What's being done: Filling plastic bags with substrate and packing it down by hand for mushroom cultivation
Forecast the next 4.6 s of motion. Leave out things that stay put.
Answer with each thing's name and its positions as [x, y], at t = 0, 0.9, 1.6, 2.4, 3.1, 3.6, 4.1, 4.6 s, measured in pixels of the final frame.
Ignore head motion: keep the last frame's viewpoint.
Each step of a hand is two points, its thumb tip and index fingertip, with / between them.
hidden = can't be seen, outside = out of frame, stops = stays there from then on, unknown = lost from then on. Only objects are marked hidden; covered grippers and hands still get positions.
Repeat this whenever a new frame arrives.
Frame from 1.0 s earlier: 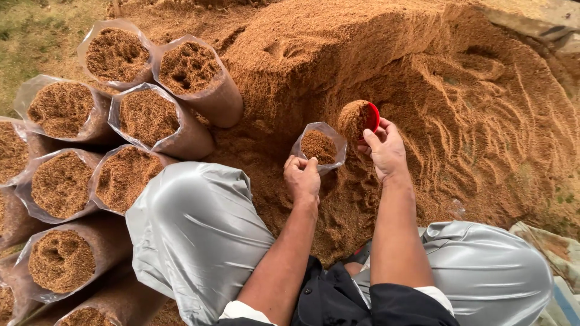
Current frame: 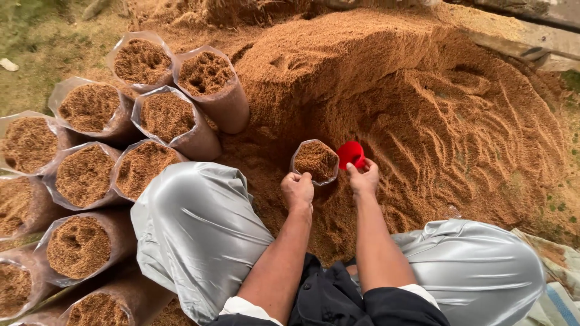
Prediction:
red plastic cup: [351, 156] [361, 166] stops
left hand: [309, 180]/[307, 184] [308, 185]/[309, 192] [302, 178]/[300, 188] [303, 159]/[302, 156] [307, 157]/[305, 153] [304, 161]/[301, 159] [307, 188]/[306, 200] [303, 185]/[302, 194]
right hand: [349, 164]/[367, 160] [325, 186]/[305, 177] [330, 176]/[305, 165] [324, 187]/[314, 159] [318, 195]/[309, 164] [317, 191]/[306, 168] [316, 192]/[307, 187] [309, 171]/[302, 173]

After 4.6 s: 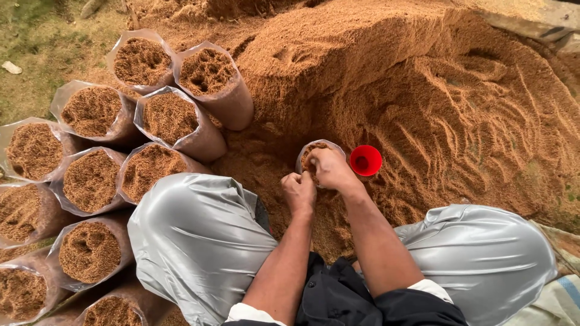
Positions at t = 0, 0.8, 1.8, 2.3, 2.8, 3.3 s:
left hand: [308, 178]/[307, 187] [331, 160]/[333, 159] [333, 153]/[335, 153] [304, 151]/[305, 149] [311, 157]/[306, 159] [309, 145]/[307, 151]
right hand: [314, 164]/[307, 166] [344, 163]/[348, 162] [347, 161]/[348, 159] [349, 159]/[346, 159] [356, 157]/[358, 158] [351, 149]/[352, 152]

